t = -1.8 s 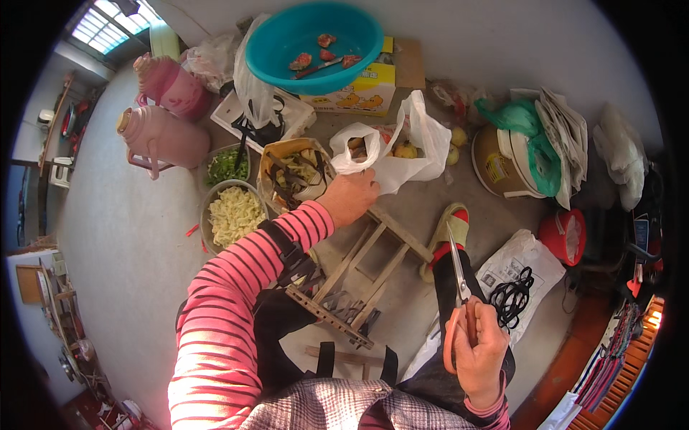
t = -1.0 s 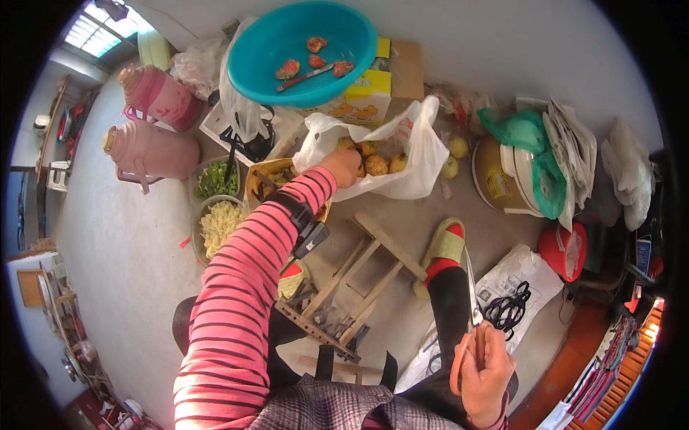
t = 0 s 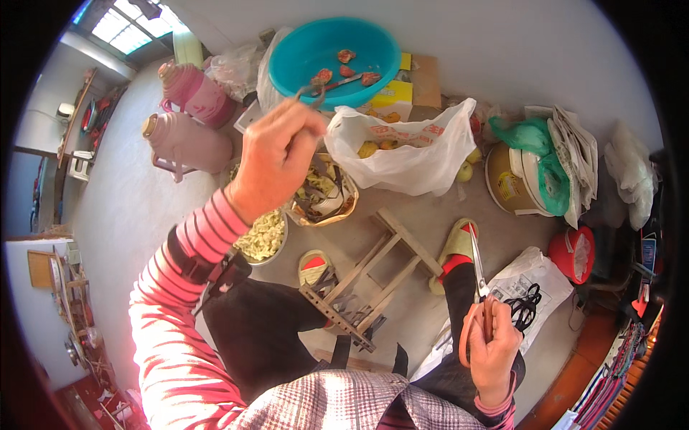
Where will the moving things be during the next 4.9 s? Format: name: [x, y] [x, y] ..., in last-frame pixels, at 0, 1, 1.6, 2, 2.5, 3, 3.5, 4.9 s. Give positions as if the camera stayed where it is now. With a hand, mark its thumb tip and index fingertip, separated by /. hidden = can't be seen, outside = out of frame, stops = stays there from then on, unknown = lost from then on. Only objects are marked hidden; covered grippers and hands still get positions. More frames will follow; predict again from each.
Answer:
orange-handled scissors: [482, 291] [444, 306] [458, 308] [421, 341] [377, 370] [374, 367] [366, 362] [364, 373]
wooden folding stool frame: [368, 282] [375, 281] [390, 306] [384, 311] [385, 312] [384, 311] [383, 307] [389, 308]
left hand: [303, 134]/[314, 132] [312, 300]/[320, 280] [351, 320]/[343, 303] [361, 330]/[350, 314] [347, 339]/[346, 321] [345, 335]/[343, 320] [344, 335]/[343, 323] [355, 333]/[351, 324]
right hand: [474, 317]/[487, 307] [437, 329]/[451, 318] [451, 323]/[466, 318] [412, 357]/[426, 349] [378, 384]/[389, 374] [374, 381]/[388, 371] [368, 375]/[381, 366] [367, 388]/[374, 387]

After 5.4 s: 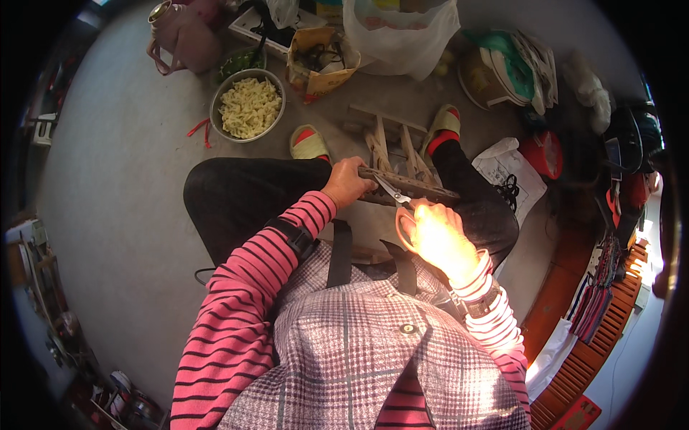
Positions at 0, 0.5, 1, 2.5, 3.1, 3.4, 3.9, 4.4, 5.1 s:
orange-handled scissors: [403, 200] [395, 193] [388, 183] [408, 176] [395, 181] [390, 185] [390, 182] [379, 187] [381, 186]
dark strap scrap: hidden hidden hidden [365, 179] [361, 186] [359, 186] [357, 182] [345, 170] hidden
left hand: [373, 185]/[367, 176] [375, 176]/[368, 167] [372, 170]/[367, 162] [364, 175]/[363, 182] [358, 177]/[355, 185] [356, 179]/[352, 188] [357, 182]/[348, 183] [334, 136]/[332, 153] [299, 43]/[294, 57]
right hand: [405, 220]/[417, 205] [396, 212]/[408, 200] [387, 200]/[397, 191] [416, 196]/[421, 182] [398, 193]/[406, 183] [391, 199]/[403, 188] [390, 194]/[403, 186] [378, 198]/[393, 186] [383, 197]/[396, 184]

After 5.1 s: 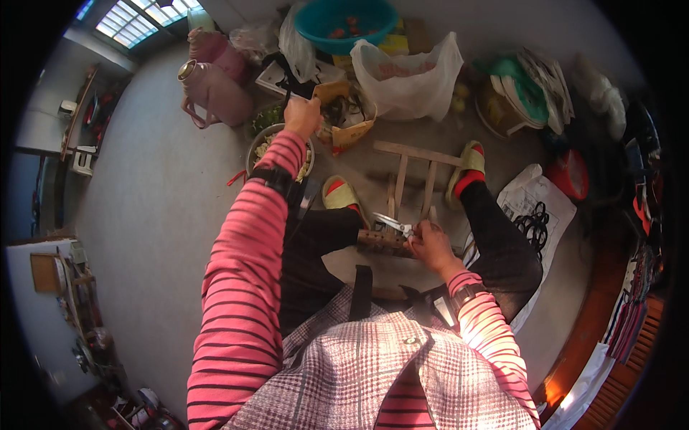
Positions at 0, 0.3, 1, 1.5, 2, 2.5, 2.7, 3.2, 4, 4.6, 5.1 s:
orange-handled scissors: [406, 230] [414, 216] [471, 216] [472, 209] [471, 256] [472, 256] [473, 255] [469, 253] [460, 225] [475, 226] [474, 181]
wooden folding stool frame: [409, 202] [412, 199] [417, 202] [410, 199] [411, 201] [412, 202] [413, 203] [413, 200] [409, 179] [409, 180] [411, 185]
left hand: [317, 101]/[315, 113] [359, 188]/[355, 182] [380, 229]/[373, 213] [417, 239]/[411, 223] [422, 242]/[415, 230] [423, 244]/[417, 231] [424, 244]/[417, 231] [424, 242]/[418, 229] [428, 223]/[419, 211] stops
right hand: [408, 240]/[419, 228] [415, 226]/[426, 216] [457, 221]/[466, 226] [463, 217]/[472, 216] [471, 269]/[481, 263] [474, 266]/[482, 262] [475, 265]/[483, 263] [469, 265]/[478, 260] [455, 239]/[465, 233] [476, 237]/[485, 232] [469, 197]/[475, 194]

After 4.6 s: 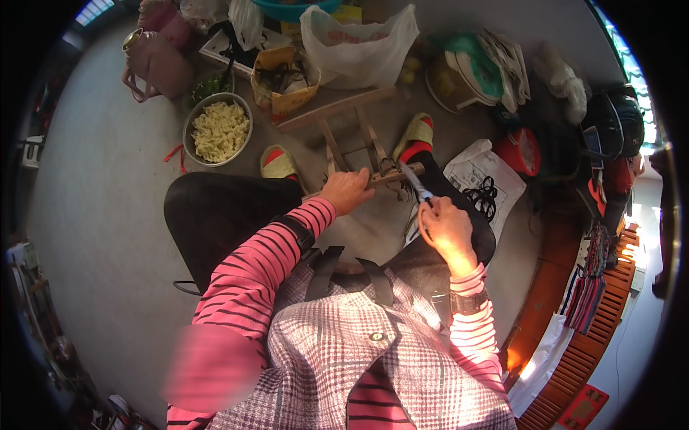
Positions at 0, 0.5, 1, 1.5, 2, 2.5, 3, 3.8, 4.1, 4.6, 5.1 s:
orange-handled scissors: [424, 195] [422, 152] [420, 146] [420, 143] [420, 148] [422, 144] [436, 169] [439, 203] [440, 199] [419, 184] [442, 203]
left hand: [371, 192]/[359, 180] [371, 195]/[362, 182] [390, 174]/[381, 173] [373, 157]/[371, 166] [290, 62]/[287, 76] [331, 139]/[322, 136] [368, 194]/[360, 182] [372, 199]/[365, 187] stops
right hand: [425, 206]/[434, 201] [416, 167]/[423, 164] [408, 165]/[419, 161] [409, 158]/[421, 156] [412, 163]/[421, 158] [412, 161]/[422, 156] [433, 188]/[441, 180] [442, 215]/[453, 215] [445, 209]/[457, 212] [416, 198]/[431, 194] [443, 217]/[453, 209]

